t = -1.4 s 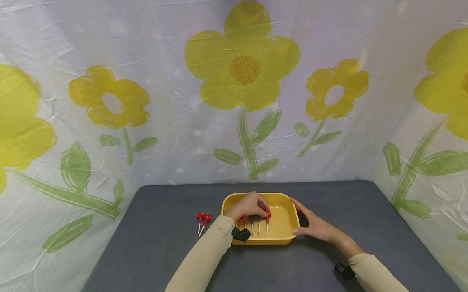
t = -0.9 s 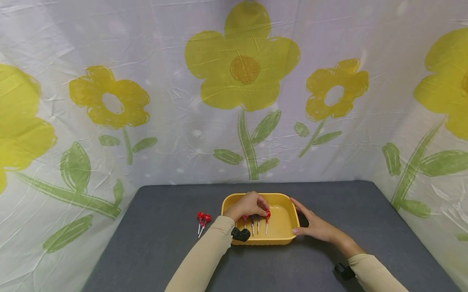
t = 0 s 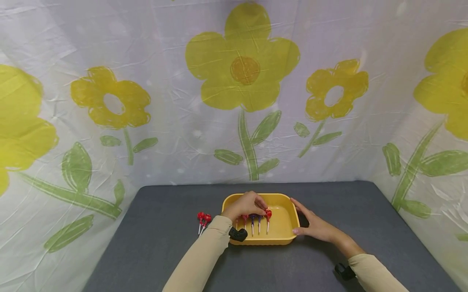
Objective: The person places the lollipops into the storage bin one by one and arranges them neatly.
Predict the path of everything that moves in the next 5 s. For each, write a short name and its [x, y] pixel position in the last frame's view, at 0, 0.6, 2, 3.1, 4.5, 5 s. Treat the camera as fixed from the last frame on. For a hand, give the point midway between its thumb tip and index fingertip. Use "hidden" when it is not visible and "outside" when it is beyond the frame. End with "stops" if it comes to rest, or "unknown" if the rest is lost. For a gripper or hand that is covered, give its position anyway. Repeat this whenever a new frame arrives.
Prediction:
left hand: [262, 211] [265, 209] [233, 193] [198, 211] [198, 214] [197, 206]

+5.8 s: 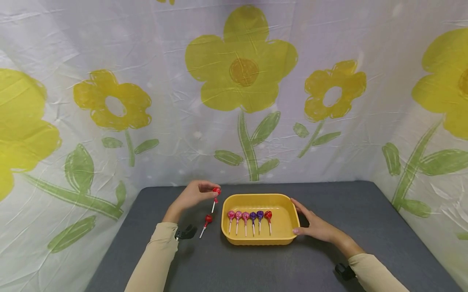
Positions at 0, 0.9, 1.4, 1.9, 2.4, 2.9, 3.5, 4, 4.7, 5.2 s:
red lollipop: [216, 195] [241, 191] [254, 193] [265, 197] [271, 202] [275, 207] [275, 211] [276, 213] stops
left hand: [215, 191] [239, 188] [250, 190] [261, 194] [267, 198] [271, 204] [272, 207] [274, 208] stops

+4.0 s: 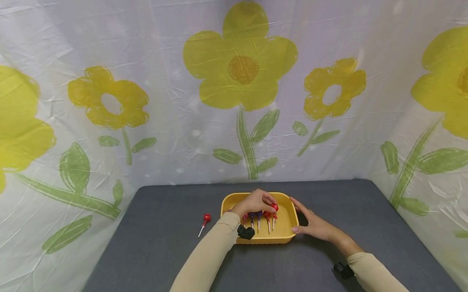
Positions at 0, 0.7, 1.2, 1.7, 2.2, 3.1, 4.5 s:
left hand: [273, 207] [273, 209] [273, 210] [272, 210] [272, 211] [272, 207] [231, 192]

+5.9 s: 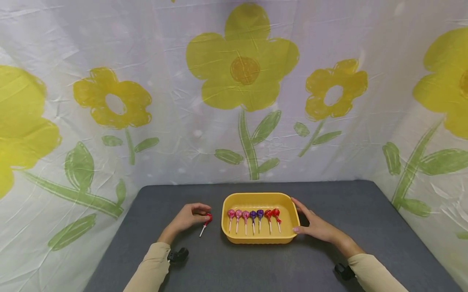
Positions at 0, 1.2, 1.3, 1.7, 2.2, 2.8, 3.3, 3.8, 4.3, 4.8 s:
red lollipop: [208, 220] [209, 218] [209, 219] [207, 217] [209, 207] [224, 198] [236, 197] [245, 199] [256, 201] [267, 203]
left hand: [206, 213] [207, 216] [208, 216] [207, 214] [208, 204] [223, 195] [236, 195] [245, 197] [255, 199] [265, 200]

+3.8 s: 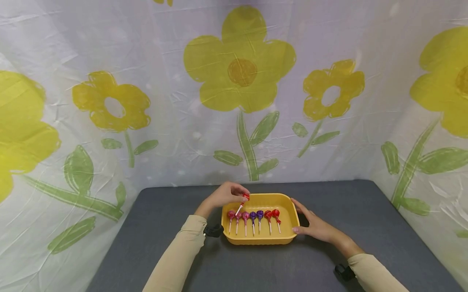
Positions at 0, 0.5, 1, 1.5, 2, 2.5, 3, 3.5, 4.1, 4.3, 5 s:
red lollipop: [245, 200] [256, 202] [266, 204] [275, 207] [279, 209] [282, 209] [283, 210] [284, 211] [285, 213] [285, 213] [285, 217]
left hand: [244, 198] [255, 200] [265, 201] [272, 202] [276, 203] [277, 204] [278, 205] [280, 207] stops

